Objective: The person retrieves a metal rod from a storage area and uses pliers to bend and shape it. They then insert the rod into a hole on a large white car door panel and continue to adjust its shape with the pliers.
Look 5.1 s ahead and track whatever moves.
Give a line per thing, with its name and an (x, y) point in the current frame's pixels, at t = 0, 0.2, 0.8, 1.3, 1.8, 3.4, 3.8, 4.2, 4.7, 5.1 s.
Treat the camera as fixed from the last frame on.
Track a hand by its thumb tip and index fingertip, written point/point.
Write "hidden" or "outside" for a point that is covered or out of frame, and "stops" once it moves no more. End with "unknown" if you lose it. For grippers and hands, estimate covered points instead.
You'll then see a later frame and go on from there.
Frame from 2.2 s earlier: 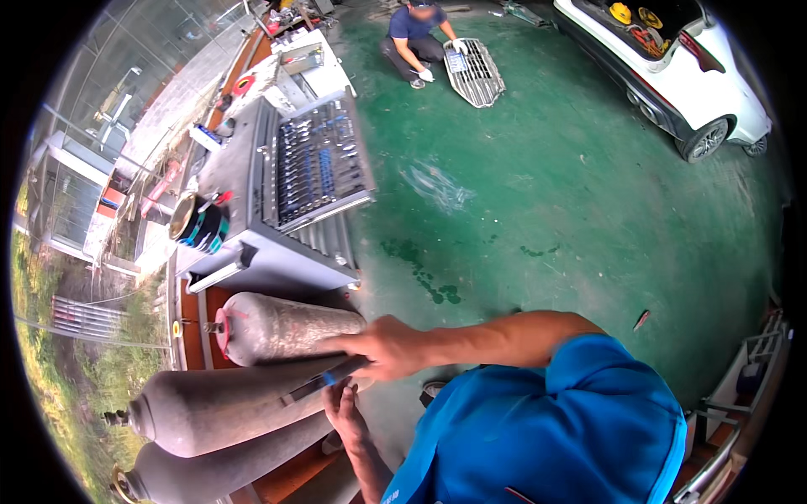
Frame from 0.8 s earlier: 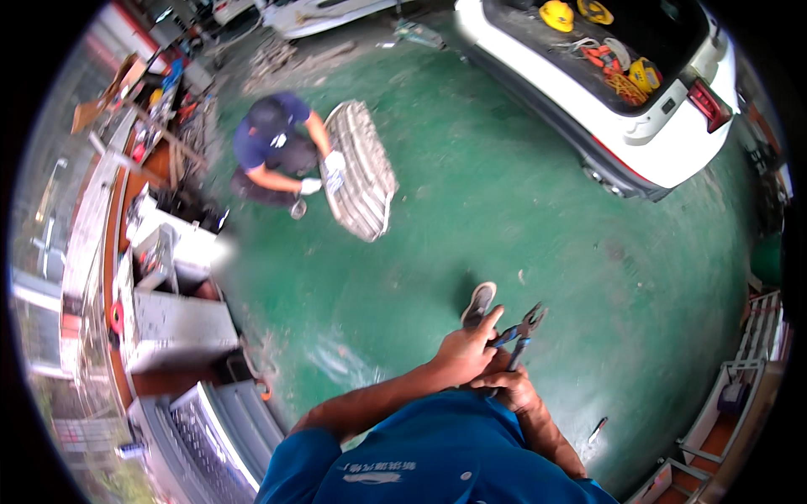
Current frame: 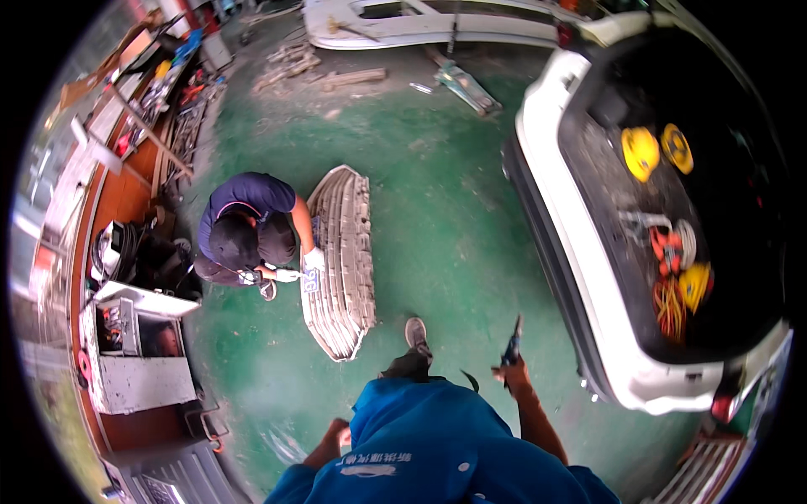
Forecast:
blue-handled pliers: (514, 343) (529, 348) (494, 192) (425, 72) hidden (265, 48) (264, 50) (269, 44) (275, 38) (255, 25)
left hand: (357, 420)/(354, 425) (350, 312)/(346, 304) (355, 246)/(347, 249) (318, 153)/(318, 154) (273, 128)/(275, 129) (214, 87)/(215, 90) (208, 90)/(210, 90) (199, 70)/(201, 69) (210, 47)/(210, 51) (211, 47)/(211, 50)
right hand: (499, 369)/(504, 355) (514, 374)/(516, 367) (491, 207)/(494, 208) (427, 80)/(427, 79) (389, 84)/(388, 84) (266, 50)/(266, 49) (262, 53)/(263, 53) (256, 58)/(256, 59) (270, 42)/(273, 41) (252, 27)/(253, 29)

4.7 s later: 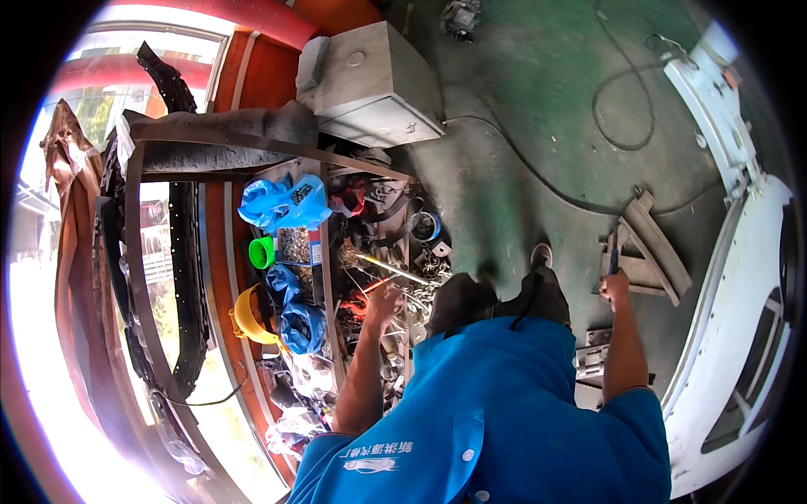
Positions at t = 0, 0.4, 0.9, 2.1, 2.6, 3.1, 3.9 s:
blue-handled pliers: (614, 258) (580, 173) (514, 103) (507, 82) (493, 67) (507, 54) (475, 42)
large gray foam roll: (224, 139) (224, 139) (224, 139) (192, 147) (200, 165) (225, 159) (249, 71)
left hand: (398, 289)/(396, 283) (387, 221)/(384, 215) (357, 156)/(354, 153) (283, 142)/(282, 140) (294, 144)/(299, 162) (274, 157)/(266, 186) (239, 76)/(233, 87)
right hand: (599, 282)/(607, 277) (569, 185)/(565, 179) (506, 117)/(506, 117) (504, 95)/(505, 94) (496, 78)/(498, 78) (520, 67)/(520, 67) (486, 50)/(488, 50)

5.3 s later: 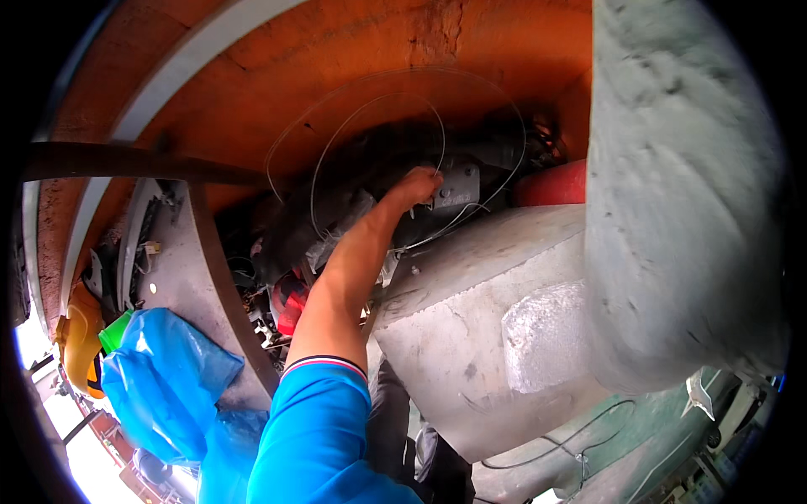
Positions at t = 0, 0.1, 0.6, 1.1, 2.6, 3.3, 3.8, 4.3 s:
blue-handled pliers: hidden hidden (564, 472) (513, 468) (430, 456) (467, 445) outside outside
thin metal rod: (443, 136) (454, 128) (308, 188) (374, 492) (430, 456) outside outside outside
left hand: (439, 182)/(441, 184) (452, 180)/(453, 186) (367, 282)/(385, 305) outside outside/(421, 495) outside outside outside
right hand: (496, 484)/(493, 479) (493, 487)/(489, 481) (547, 493)/(543, 486) (533, 493)/(516, 465) (476, 482)/(463, 451) (483, 468)/(476, 444) outside outside

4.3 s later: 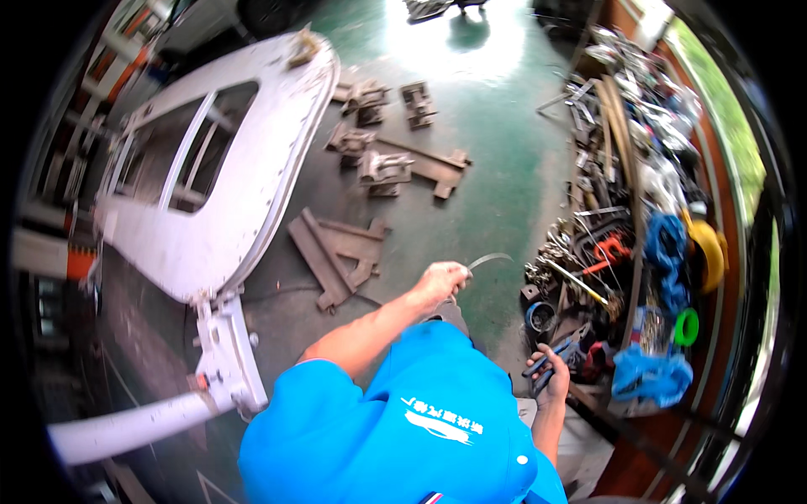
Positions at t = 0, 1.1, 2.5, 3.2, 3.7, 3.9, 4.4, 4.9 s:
blue-handled pliers: (555, 354) (362, 151) (266, 161) (289, 171) (287, 173) (276, 168) (281, 159) (285, 167)
thin metal rod: (485, 258) (281, 212) (282, 197) (279, 181) (277, 188) stops
left hand: (465, 273)/(469, 279) (284, 224)/(295, 230) (292, 198)/(299, 201) (285, 189)/(289, 190) (283, 196)/(291, 195) (285, 197)/(293, 196) stops
right hand: (551, 352)/(541, 348) (367, 158)/(369, 161) (277, 176)/(274, 165) (298, 180)/(298, 171) (296, 182)/(294, 171) (287, 178)/(283, 165) (292, 181)/(289, 168) (296, 179)/(294, 168)

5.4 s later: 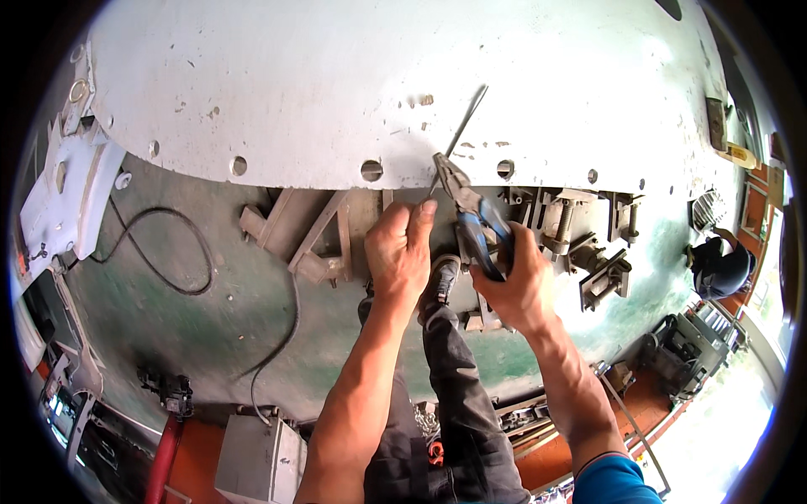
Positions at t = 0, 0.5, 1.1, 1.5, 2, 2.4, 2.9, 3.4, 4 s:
blue-handled pliers: (473, 212) (469, 210) (510, 173) (531, 178) (538, 197) (533, 189) (508, 189) (486, 213) (474, 207)
thin metal rod: (454, 142) (444, 161) (459, 154) (481, 133) (480, 139) (470, 126) (466, 126) stops
left hand: (431, 203)/(419, 225) (401, 215)/(405, 231) (420, 224)/(424, 232) (443, 195)/(441, 207) (439, 201)/(434, 206) (442, 200)/(437, 204) (437, 199)/(440, 218) (434, 199)/(443, 223) (426, 202)/(435, 224)
right hand: (478, 267)/(507, 230) (485, 266)/(509, 232) (505, 238)/(536, 226) (510, 249)/(546, 218) (502, 255)/(540, 221) (503, 257)/(543, 218) (494, 246)/(527, 213) (491, 261)/(516, 232) (487, 265)/(512, 235)

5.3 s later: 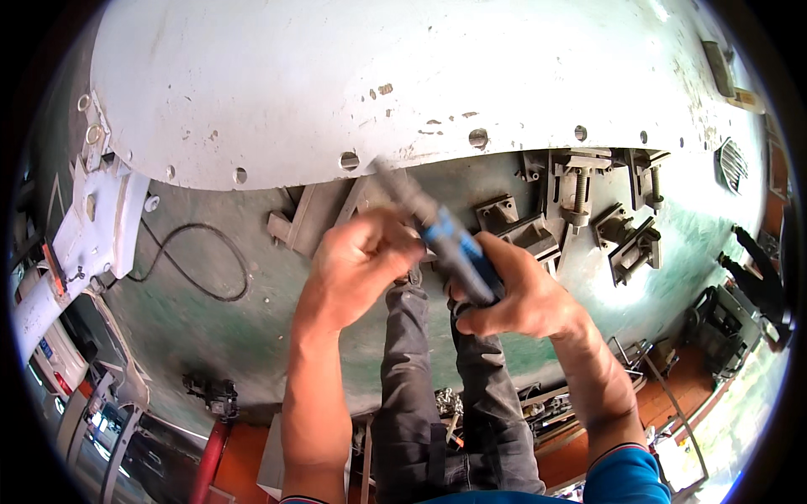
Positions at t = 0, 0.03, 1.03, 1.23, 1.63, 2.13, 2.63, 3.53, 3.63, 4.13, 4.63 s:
blue-handled pliers: (439, 231) (454, 214) (472, 154) (478, 153) (485, 168) (467, 169) (492, 176) (474, 148) (454, 166) (519, 189) (446, 198)
thin metal rod: (422, 242) (435, 241) (428, 134) (426, 136) (426, 134) (412, 159) (411, 170) (407, 175) (407, 175) (388, 216) (364, 227)
left hand: (421, 254)/(415, 226) (423, 252)/(413, 216) (422, 194)/(433, 218) (419, 194)/(433, 214) (418, 200)/(433, 217) (403, 221)/(413, 239) (400, 235)/(409, 247) (397, 239)/(405, 250) (398, 240)/(406, 249) (384, 241)/(401, 235) (376, 243)/(383, 224)
right hand: (469, 316)/(467, 269) (464, 314)/(465, 268) (483, 219)/(509, 187) (483, 216)/(510, 186) (486, 226)/(514, 190) (480, 233)/(508, 201) (492, 244)/(520, 221) (488, 257)/(470, 205) (476, 247)/(470, 209) (512, 271)/(495, 231) (433, 291)/(440, 248)

